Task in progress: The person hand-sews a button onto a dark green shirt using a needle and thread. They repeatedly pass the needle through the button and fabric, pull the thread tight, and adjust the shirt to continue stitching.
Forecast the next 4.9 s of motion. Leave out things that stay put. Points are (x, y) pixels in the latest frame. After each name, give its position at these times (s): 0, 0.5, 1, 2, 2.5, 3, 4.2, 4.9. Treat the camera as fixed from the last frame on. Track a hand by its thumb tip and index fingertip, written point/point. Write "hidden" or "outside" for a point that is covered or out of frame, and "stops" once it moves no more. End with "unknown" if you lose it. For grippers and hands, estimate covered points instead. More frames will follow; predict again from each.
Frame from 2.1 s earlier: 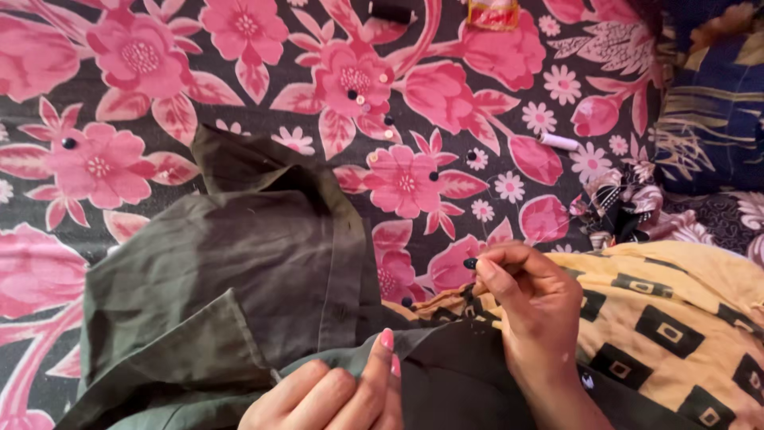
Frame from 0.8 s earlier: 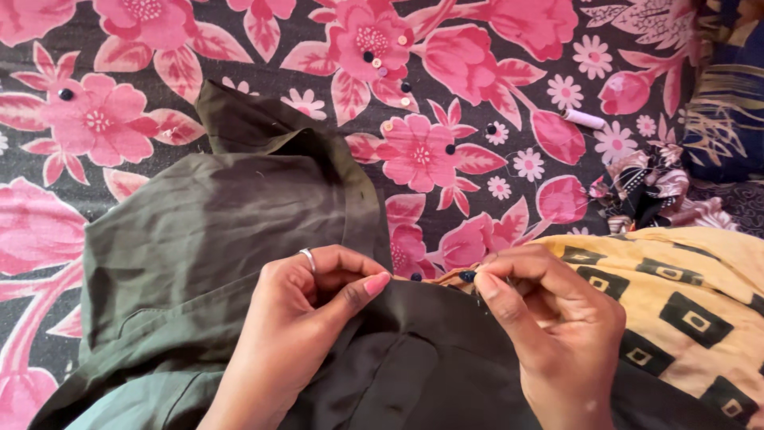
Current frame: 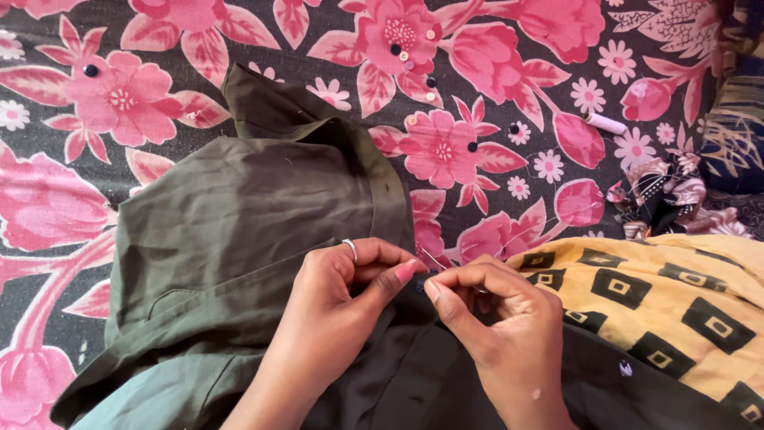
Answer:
dark green shirt: (352, 313) (352, 315) (352, 319) (356, 347) (355, 336) (351, 334) (349, 340) (354, 324)
small dark button: (424, 284) (423, 286) (423, 303) (435, 303) (430, 285) (419, 279) (415, 285) (413, 278)
sewing needle with thread: (433, 259) (430, 256) (425, 281) (428, 288) hidden hidden (418, 262) hidden
left hand: (412, 271)/(418, 275) (407, 290)/(419, 267) (411, 302)/(425, 278) (424, 321)/(422, 296) (418, 307)/(424, 286) (407, 276)/(406, 258) (408, 282)/(405, 271) (399, 276)/(397, 263)
right hand: (433, 289)/(437, 291) (432, 285)/(435, 282) (434, 298)/(438, 305) (446, 306)/(452, 307) (442, 289)/(452, 291) (458, 262)/(446, 271) (448, 260)/(443, 229) (423, 284)/(424, 283)

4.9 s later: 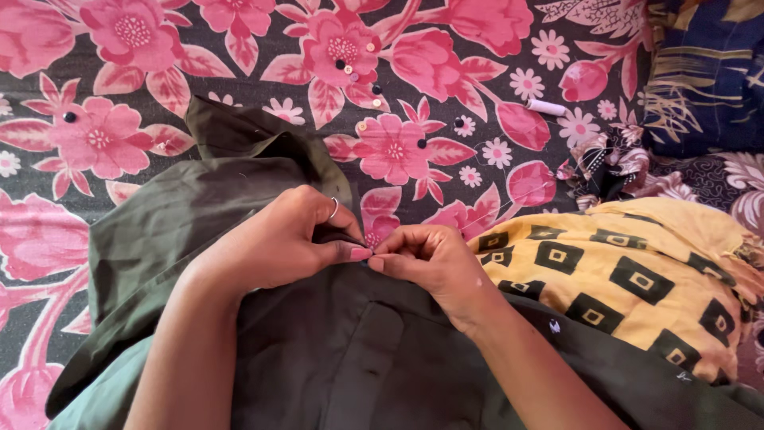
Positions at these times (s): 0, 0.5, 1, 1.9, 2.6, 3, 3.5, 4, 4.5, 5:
dark green shirt: (316, 308) (313, 312) (312, 312) (316, 309) (312, 310) (314, 311) (313, 313) (312, 312) (314, 313) (296, 287)
small dark button: (366, 260) (371, 254) hidden hidden hidden (367, 248) (367, 249) (369, 250) (372, 251) (378, 285)
sewing needle with thread: hidden hidden hidden hidden hidden hidden (375, 238) (378, 245) (382, 253) (388, 265)
left hand: (351, 260)/(350, 249) (360, 248)/(354, 252) (355, 277)/(345, 265) (360, 246)/(356, 248) (358, 250)/(354, 246) (360, 247)/(352, 241) (361, 247)/(353, 243) (360, 246)/(354, 244) (358, 247)/(359, 234) (344, 308)/(357, 286)
right hand: (377, 265)/(379, 264) (382, 261)/(385, 261) (380, 260)/(385, 263) (380, 251)/(385, 254) (426, 209)/(399, 205) (395, 251)/(377, 237) (393, 258)/(374, 243) (387, 260)/(377, 242) (408, 241)/(391, 223) (401, 252)/(390, 245)

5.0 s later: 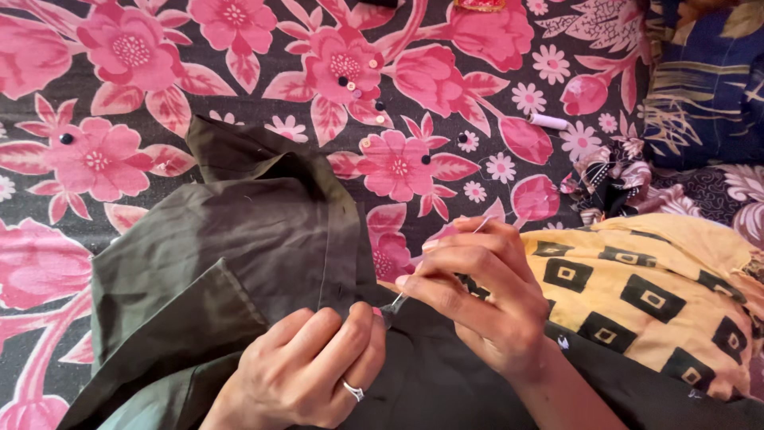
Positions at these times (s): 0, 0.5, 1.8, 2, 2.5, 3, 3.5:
dark green shirt: (304, 317) (306, 309) (330, 338) stops
small dark button: (388, 314) (388, 313) (374, 282) (374, 281) (373, 280) stops
sewing needle with thread: (400, 297) (397, 293) (379, 271) (379, 270) (378, 269) (379, 267) hidden
left hand: (353, 337)/(367, 316) (363, 321)/(370, 309) (366, 277)/(359, 275) (366, 278)/(359, 276) (367, 276)/(359, 278) (368, 274)/(360, 278) (369, 270)/(363, 277)
right hand: (412, 282)/(403, 278) (414, 284)/(400, 272) (407, 280)/(387, 271) (408, 280)/(387, 271) (406, 273)/(388, 268) (400, 276)/(385, 270) (393, 271)/(414, 263)

